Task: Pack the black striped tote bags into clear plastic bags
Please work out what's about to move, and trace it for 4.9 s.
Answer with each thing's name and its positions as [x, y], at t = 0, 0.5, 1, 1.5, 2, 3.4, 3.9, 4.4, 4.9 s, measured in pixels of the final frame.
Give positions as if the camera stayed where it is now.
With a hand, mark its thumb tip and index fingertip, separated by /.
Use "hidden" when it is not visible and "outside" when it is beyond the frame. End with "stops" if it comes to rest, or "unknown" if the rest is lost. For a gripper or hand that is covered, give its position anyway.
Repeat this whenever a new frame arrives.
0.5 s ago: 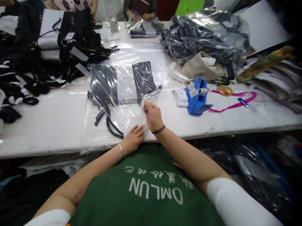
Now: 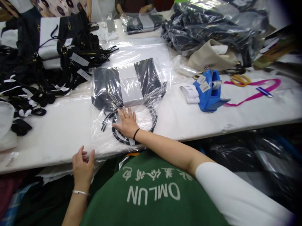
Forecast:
left hand: [94, 151]/[83, 145] [111, 128]/[111, 120] [135, 104]/[131, 104] [133, 107]/[130, 106] [133, 104]/[130, 109] [132, 107]/[129, 110] [133, 106]/[131, 110] stops
right hand: [113, 124]/[119, 109] [113, 123]/[112, 116] [127, 115]/[120, 119] [134, 107]/[129, 111] [135, 129]/[138, 134] [228, 107]/[221, 109] [233, 104]/[241, 97] [159, 109]/[163, 93] [147, 106]/[147, 96]

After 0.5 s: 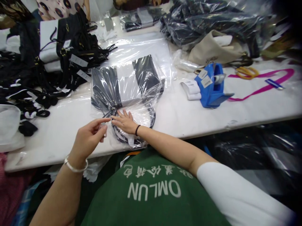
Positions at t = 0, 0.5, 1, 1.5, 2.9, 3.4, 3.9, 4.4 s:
left hand: [108, 127]/[109, 120] [133, 103]/[130, 102] [130, 106]/[128, 104] [132, 103]/[129, 108] [131, 105]/[128, 109] [132, 105]/[130, 109] stops
right hand: [112, 122]/[112, 115] [125, 113]/[119, 118] [132, 106]/[128, 110] [134, 128]/[137, 132] [230, 102]/[223, 104] [236, 98]/[244, 91] [157, 106]/[160, 90] [145, 104]/[145, 94]

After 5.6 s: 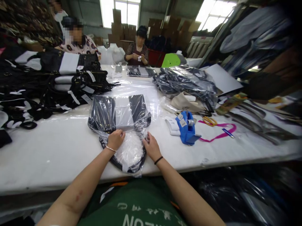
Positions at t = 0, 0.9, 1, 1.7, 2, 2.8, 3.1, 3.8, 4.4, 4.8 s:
black striped tote bag in clear plastic bag: [122, 114] [116, 122] [116, 121] [117, 130] [119, 129] [113, 131] [112, 132] [112, 131] [115, 131] [116, 132]
left hand: [124, 132]/[123, 136] [148, 132]/[144, 122] [145, 128]/[144, 123] [146, 139]/[148, 133] [148, 141]/[149, 136] [145, 147]/[148, 141] [145, 147]/[148, 141] [147, 148]/[147, 145] [143, 139]/[147, 133] [144, 142]/[147, 135]
right hand: [144, 138]/[146, 130] [159, 136]/[156, 134] [157, 137]/[154, 135] [147, 136]/[149, 139] [151, 140]/[150, 137] [205, 130]/[201, 130] [202, 129]/[198, 132] [147, 142]/[151, 147] [148, 146]/[150, 148] [159, 141]/[153, 143]

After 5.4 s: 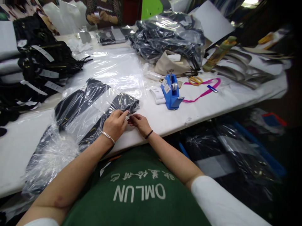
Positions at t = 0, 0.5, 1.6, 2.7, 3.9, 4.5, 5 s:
black striped tote bag in clear plastic bag: [92, 115] [91, 117] [97, 117] [94, 109] [90, 113] stops
left hand: [125, 119]/[128, 111] [128, 121]/[131, 113] [112, 150]/[118, 145] [99, 139]/[105, 129] [125, 137]/[127, 127] [126, 136]/[132, 128] [127, 136]/[131, 129]
right hand: [130, 116]/[130, 117] [185, 92]/[183, 94] [112, 100]/[114, 99] [133, 121]/[131, 119] [125, 122]/[129, 126] [181, 90]/[178, 94] [179, 109]/[181, 111]

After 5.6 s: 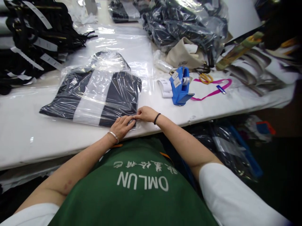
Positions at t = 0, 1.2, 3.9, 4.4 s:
black striped tote bag in clear plastic bag: [94, 96] [99, 102] hidden hidden
left hand: [130, 126]/[135, 122] [132, 128]/[134, 118] outside [29, 52]/[35, 52]
right hand: [133, 118]/[139, 118] [145, 103]/[138, 107] [118, 113]/[112, 114] [129, 94]/[127, 93]

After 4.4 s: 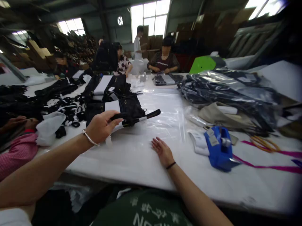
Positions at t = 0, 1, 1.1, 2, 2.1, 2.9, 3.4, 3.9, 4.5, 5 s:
black tote bag with white stripe and tag: [113, 110] [130, 172] [132, 173] [137, 156] [138, 157] [136, 154] [132, 157] [138, 158] [144, 158] [145, 153]
left hand: [121, 120]/[121, 117] [110, 153]/[107, 150] [112, 156]/[108, 152] [114, 127]/[112, 129] [114, 126]/[113, 128] [114, 128]/[113, 130] [114, 128]/[113, 130] [114, 128]/[113, 130] [116, 127]/[113, 127] [119, 126]/[118, 121]
right hand: [159, 140]/[157, 139] [173, 160]/[173, 156] [177, 165]/[179, 159] [169, 132]/[177, 126] [168, 130]/[170, 127] [163, 138]/[162, 137] [167, 140]/[167, 141] [179, 145]/[181, 145] [171, 129]/[172, 132] [170, 132]/[174, 124]

